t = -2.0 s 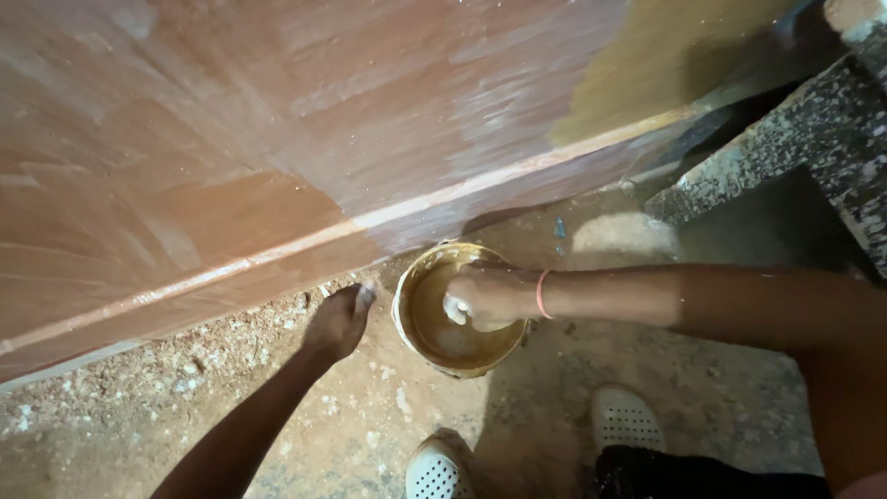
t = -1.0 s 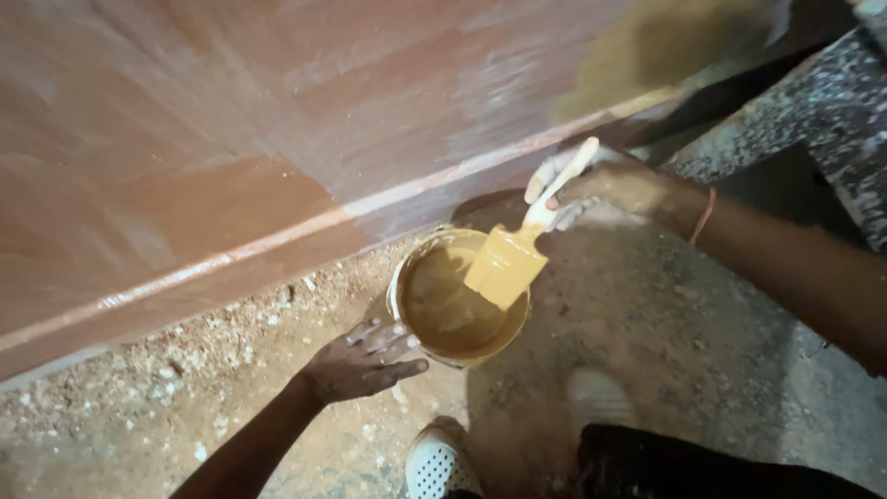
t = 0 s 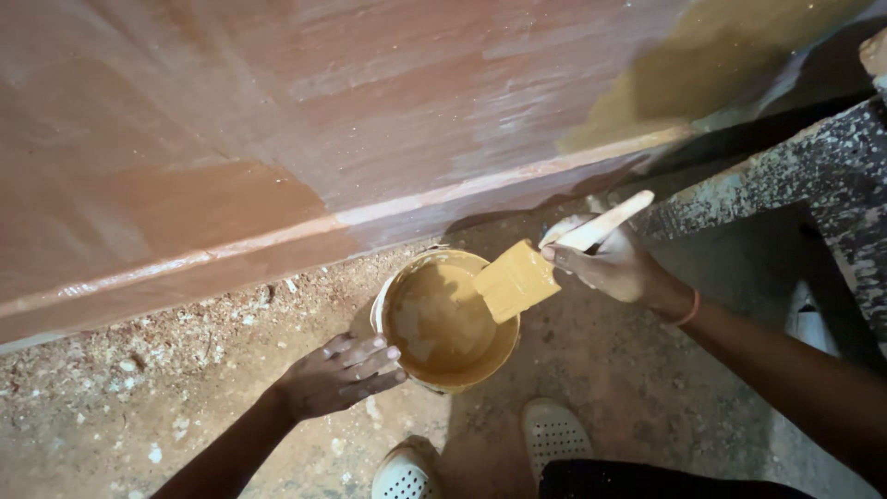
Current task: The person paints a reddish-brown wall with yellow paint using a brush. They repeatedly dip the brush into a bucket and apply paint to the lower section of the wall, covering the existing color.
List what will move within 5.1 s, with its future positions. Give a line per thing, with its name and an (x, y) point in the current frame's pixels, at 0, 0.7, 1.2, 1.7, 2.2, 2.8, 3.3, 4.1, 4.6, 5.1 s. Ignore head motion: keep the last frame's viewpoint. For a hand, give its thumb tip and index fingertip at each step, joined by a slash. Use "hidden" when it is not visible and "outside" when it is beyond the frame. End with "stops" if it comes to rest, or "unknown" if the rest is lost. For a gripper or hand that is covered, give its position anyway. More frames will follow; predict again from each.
wide paintbrush with pale handle: (554, 252) (560, 259) (580, 247) (572, 252) (586, 257) (569, 266) (585, 239) (567, 258) (612, 210) (770, 43)
left hand: (365, 385)/(403, 373) (386, 337)/(341, 273) (388, 328)/(372, 287) (384, 326)/(387, 316) (387, 327)/(389, 317) (391, 325)/(390, 299) (389, 325)/(394, 290) (387, 319)/(394, 289) (374, 323)/(364, 284) (375, 290)/(345, 208)
right hand: (547, 253)/(543, 250) (558, 259)/(547, 255) (576, 243)/(562, 242) (567, 250)/(562, 247) (587, 223)/(578, 252) (564, 247)/(558, 251) (582, 218)/(577, 231) (565, 255)/(555, 253) (625, 235)/(624, 209) (840, 112)/(824, 75)

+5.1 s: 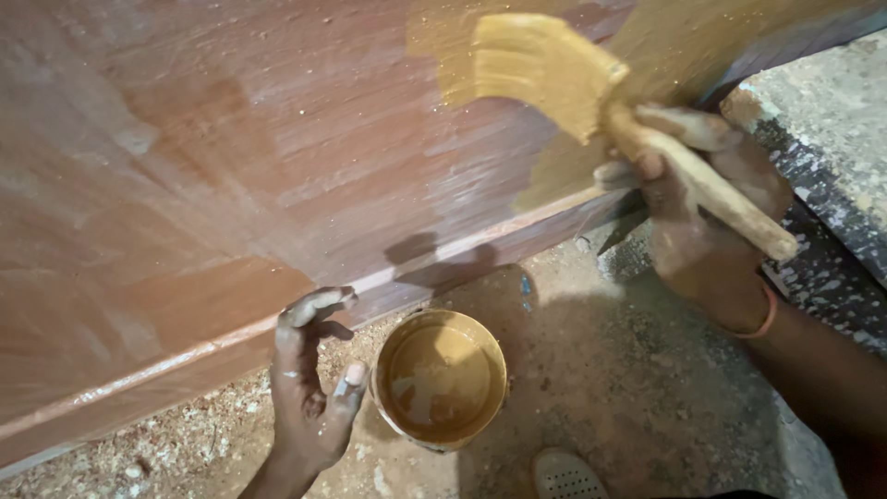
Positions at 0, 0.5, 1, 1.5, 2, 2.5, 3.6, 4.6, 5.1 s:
wide paintbrush with pale handle: (624, 128) (650, 128) (644, 131) (524, 190) (672, 164) (490, 237) (527, 215) (627, 164) (563, 224)
left hand: (358, 361)/(324, 295) (365, 383)/(305, 272) (390, 387)/(309, 210) (398, 325)/(324, 172) (383, 335)/(310, 184) (399, 336)/(323, 182) (408, 277)/(342, 213) (405, 275)/(345, 224) (415, 278)/(362, 231)
right hand: (685, 170)/(666, 145) (714, 201)/(657, 160) (669, 195)/(657, 143) (554, 244)/(543, 196) (672, 164)/(669, 147) (509, 260)/(497, 256) (546, 247)/(544, 220) (636, 210)/(630, 183) (562, 252)/(564, 233)

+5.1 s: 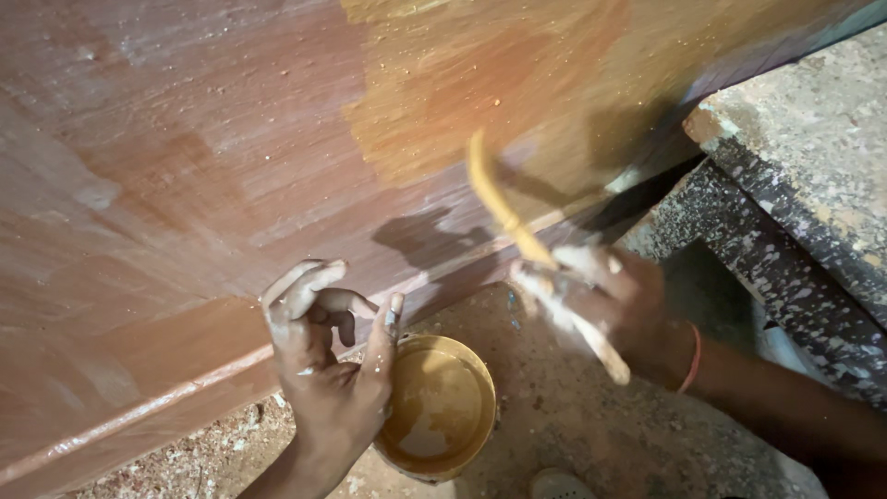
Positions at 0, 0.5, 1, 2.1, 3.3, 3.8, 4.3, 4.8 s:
wide paintbrush with pale handle: (535, 252) (679, 167) (472, 280) (447, 353) (497, 349) (530, 348) (523, 327) (513, 326)
left hand: (393, 309)/(337, 267) (383, 303)/(349, 266) (382, 315)/(329, 275) (357, 335)/(328, 304) (358, 346)/(340, 316) stops
right hand: (535, 279)/(536, 261) (637, 220)/(645, 201) (491, 322)/(483, 301) (463, 398)/(442, 355) (497, 343)/(493, 341) (527, 304)/(527, 324) (533, 289)/(527, 314) (524, 310)/(511, 303)

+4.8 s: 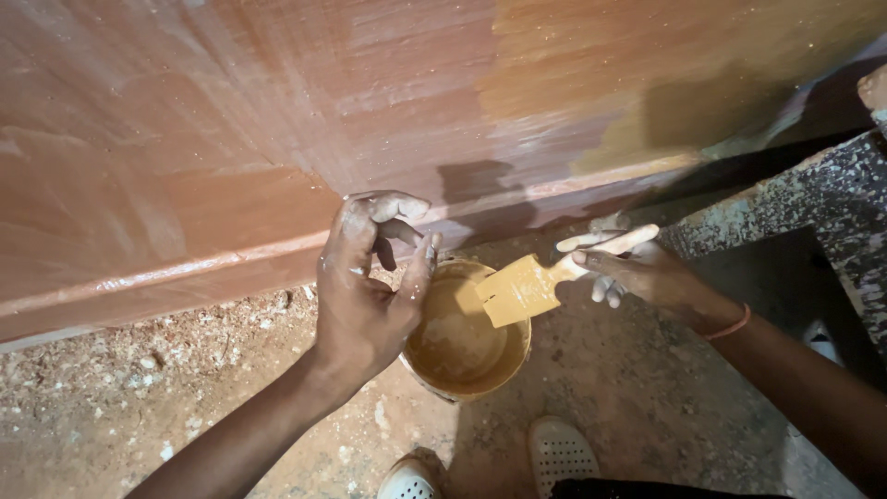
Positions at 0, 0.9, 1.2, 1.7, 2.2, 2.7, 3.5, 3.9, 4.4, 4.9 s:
wide paintbrush with pale handle: (563, 272) (554, 290) (573, 283) (584, 272) (605, 236) (568, 248) (689, 189) (572, 232) (682, 191) (587, 242)
left hand: (430, 240)/(416, 205) (432, 240)/(420, 202) (432, 241)/(416, 203) (437, 241)/(423, 205) (459, 286)/(442, 183) (457, 304)/(441, 176) (463, 304)/(447, 175) (458, 305)/(438, 183) stops
right hand: (582, 258)/(565, 249) (565, 281)/(554, 281) (580, 272)/(569, 275) (590, 268)/(575, 262) (618, 232)/(614, 223) (587, 287)/(571, 262) (671, 222)/(688, 190) (596, 275)/(583, 247) (675, 220)/(675, 192) (597, 283)/(598, 269)

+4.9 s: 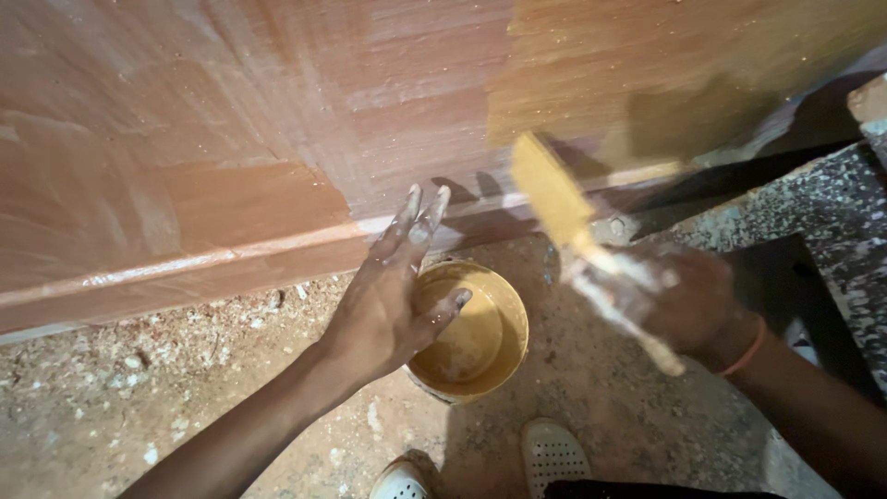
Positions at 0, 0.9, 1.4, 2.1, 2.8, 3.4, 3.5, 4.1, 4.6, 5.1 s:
wide paintbrush with pale handle: (586, 247) (623, 230) (600, 231) (559, 246) (685, 199) (522, 247) (551, 234) (599, 245) (542, 251) (633, 228)
left hand: (461, 303)/(442, 185) (465, 298)/(438, 184) (458, 300)/(432, 180) (462, 299)/(434, 181) (465, 292)/(434, 179) (458, 291)/(431, 185) (456, 290)/(431, 187) (459, 297)/(444, 207) (447, 295)/(430, 200) (452, 295)/(439, 215)
right hand: (597, 287)/(597, 273) (608, 259)/(601, 238) (589, 261)/(597, 246) (554, 276)/(540, 264) (663, 225)/(668, 213) (540, 267)/(514, 265) (563, 264)/(543, 252) (589, 274)/(577, 257) (557, 286)/(531, 267) (627, 259)/(617, 232)

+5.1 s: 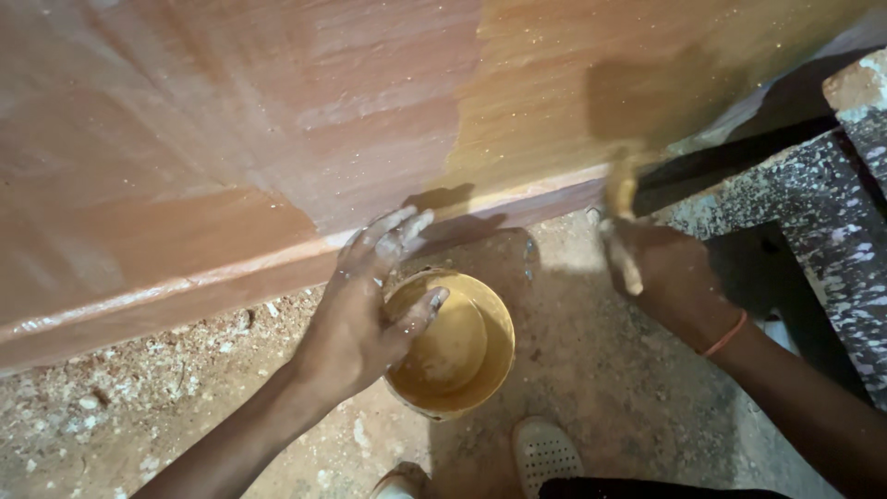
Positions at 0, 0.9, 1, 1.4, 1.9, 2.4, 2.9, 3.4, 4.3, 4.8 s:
wide paintbrush with pale handle: (619, 219) (475, 333) (494, 310) (518, 260) (550, 217) (708, 187) (666, 197) (525, 260) (642, 205) (585, 276)
left hand: (439, 300)/(421, 216) (433, 308)/(419, 217) (426, 301)/(415, 214) (414, 321)/(376, 217) (421, 321)/(386, 214) (428, 318)/(406, 230) (425, 320)/(394, 221) (412, 326)/(384, 218) (415, 333)/(381, 219) (389, 384)/(398, 284)
right hand: (615, 250)/(604, 223) (483, 355)/(466, 343) (493, 328)/(481, 313) (569, 287)/(539, 253) (556, 234)/(554, 213) (702, 185)/(705, 183) (675, 192)/(659, 190) (535, 272)/(521, 250) (640, 213)/(634, 202) (600, 290)/(577, 261)

